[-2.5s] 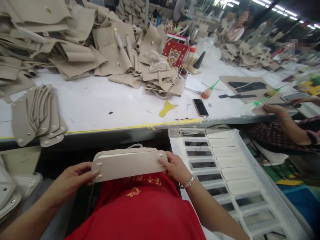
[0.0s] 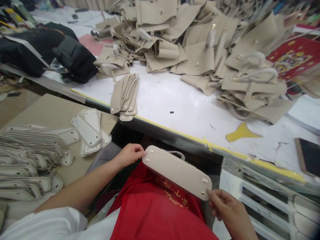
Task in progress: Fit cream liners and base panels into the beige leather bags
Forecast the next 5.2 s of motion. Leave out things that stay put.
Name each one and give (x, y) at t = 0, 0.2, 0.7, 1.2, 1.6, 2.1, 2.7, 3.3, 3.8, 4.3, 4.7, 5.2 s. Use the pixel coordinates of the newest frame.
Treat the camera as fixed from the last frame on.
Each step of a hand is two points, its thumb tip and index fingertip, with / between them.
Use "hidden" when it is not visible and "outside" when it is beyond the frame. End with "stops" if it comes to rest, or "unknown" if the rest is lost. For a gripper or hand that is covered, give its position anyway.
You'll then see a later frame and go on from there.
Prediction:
beige studded base panel: (177, 172) (175, 171) (173, 169) (174, 170) (173, 170) (173, 169) (171, 169) (172, 168) (174, 169) (176, 172) (176, 172) (182, 175)
left hand: (149, 152)/(144, 156) (147, 151)/(143, 155) (146, 149)/(143, 154) (146, 151)/(143, 154) (145, 151)/(143, 154) (145, 154)/(142, 153) (146, 159)/(142, 152) (148, 153)/(142, 153) (149, 152)/(152, 146) (163, 178)/(172, 156) (205, 203)/(213, 182) (206, 199)/(213, 183)
right hand: (206, 190)/(209, 200) (205, 189)/(208, 201) (203, 188)/(207, 200) (204, 188)/(208, 201) (203, 187)/(207, 201) (202, 188)/(206, 200) (201, 186)/(205, 199) (201, 185)/(205, 197) (206, 188)/(208, 198) (213, 194)/(213, 201) (213, 195)/(212, 200) (215, 201)/(215, 210)

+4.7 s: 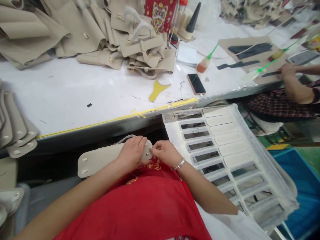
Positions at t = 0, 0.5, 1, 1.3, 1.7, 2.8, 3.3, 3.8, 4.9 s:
beige studded base panel: (114, 158) (118, 157) (118, 156) (118, 155) (117, 156) (117, 155) (117, 155) (111, 158) (102, 157)
left hand: (150, 159)/(148, 140) (149, 156)/(148, 141) (150, 158)/(148, 139) (148, 159)/(146, 141) (147, 160)/(146, 140) (146, 158)/(148, 142) (148, 159)/(148, 141) (66, 169)/(68, 173) (69, 165)/(70, 171)
right hand: (150, 150)/(152, 153) (152, 153)/(156, 158) (152, 150)/(154, 157) (151, 150)/(156, 156) (150, 151)/(157, 156) (151, 148)/(154, 154) (150, 147)/(155, 151) (133, 149)/(138, 132) (104, 173)/(101, 147)

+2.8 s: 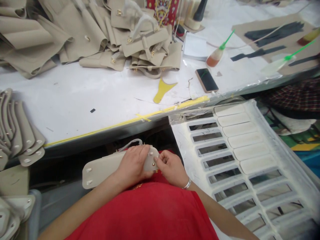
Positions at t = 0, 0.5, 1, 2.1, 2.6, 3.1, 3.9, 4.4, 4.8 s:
beige studded base panel: (119, 167) (119, 167) (113, 170) (103, 169) (108, 172) (109, 169) (104, 172) stops
left hand: (151, 169)/(152, 150) (153, 170)/(152, 149) (66, 183)/(70, 186) (70, 178)/(71, 184) (74, 180)/(75, 185) stops
right hand: (156, 158)/(160, 164) (155, 157)/(160, 160) (135, 161)/(141, 140) (106, 186)/(103, 157) (90, 188)/(90, 165) (88, 187)/(86, 164) (82, 189)/(80, 166) (79, 190)/(79, 167) (79, 189)/(79, 168)

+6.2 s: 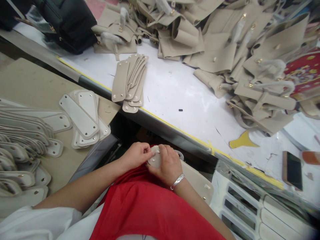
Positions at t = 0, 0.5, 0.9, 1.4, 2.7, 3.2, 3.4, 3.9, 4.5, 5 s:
beige studded base panel: (181, 173) (181, 172) (180, 172) (180, 173) (183, 176) (182, 178) (182, 178) (182, 180) (184, 178) (184, 176)
left hand: (155, 153)/(149, 157) (154, 155)/(149, 157) (153, 155)/(150, 153) (156, 153)/(154, 148) (157, 160)/(166, 152) (155, 160)/(164, 151) (155, 159)/(164, 150) (154, 162)/(162, 150) (156, 156)/(156, 150) (157, 153)/(153, 150)
right hand: (150, 163)/(158, 148) (151, 162)/(159, 147) (151, 162)/(158, 146) (162, 178)/(172, 153) (162, 170)/(172, 153) (152, 167)/(164, 154) (150, 165)/(163, 153) (151, 169)/(163, 155) (157, 173)/(169, 152) (154, 166)/(162, 149)

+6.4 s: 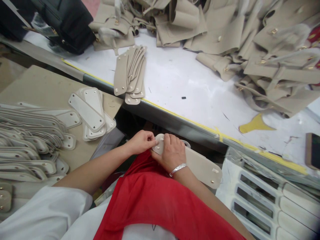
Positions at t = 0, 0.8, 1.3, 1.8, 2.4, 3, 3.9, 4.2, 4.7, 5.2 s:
beige leather bag: hidden hidden hidden (171, 163) (177, 168) (183, 172) (180, 172) (180, 172) (185, 176) (197, 182)
left hand: (159, 143)/(153, 145) (160, 141)/(154, 145) (158, 142)/(153, 145) (159, 142)/(164, 130) (177, 168)/(183, 143) (170, 148)/(171, 138) (170, 155)/(171, 141) (172, 157)/(171, 140) (172, 153)/(170, 141) (201, 187)/(213, 166)
right hand: (154, 149)/(164, 137) (155, 149)/(166, 134) (153, 151)/(165, 134) (178, 170)/(186, 146) (182, 172)/(191, 148) (219, 179)/(218, 170) (182, 171)/(190, 152) (170, 163)/(176, 146) (218, 177)/(216, 172) (222, 174)/(201, 168)

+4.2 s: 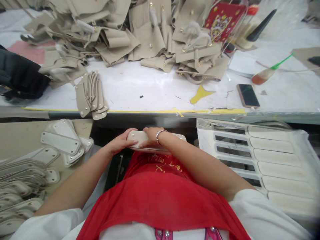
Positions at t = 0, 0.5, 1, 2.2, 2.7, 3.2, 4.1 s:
beige studded base panel: (155, 140) (156, 141) (156, 142) (156, 135) (118, 142) (55, 155) (115, 172)
beige leather bag: (153, 151) (156, 152) (169, 153) (184, 141) (143, 152) (76, 169) (98, 197)
left hand: (138, 141)/(138, 131) (138, 138)/(138, 132) (169, 153)/(172, 134) (161, 147)/(165, 126) unknown
right hand: (140, 147)/(144, 134) (178, 141)/(180, 139) (185, 138)/(173, 143) unknown

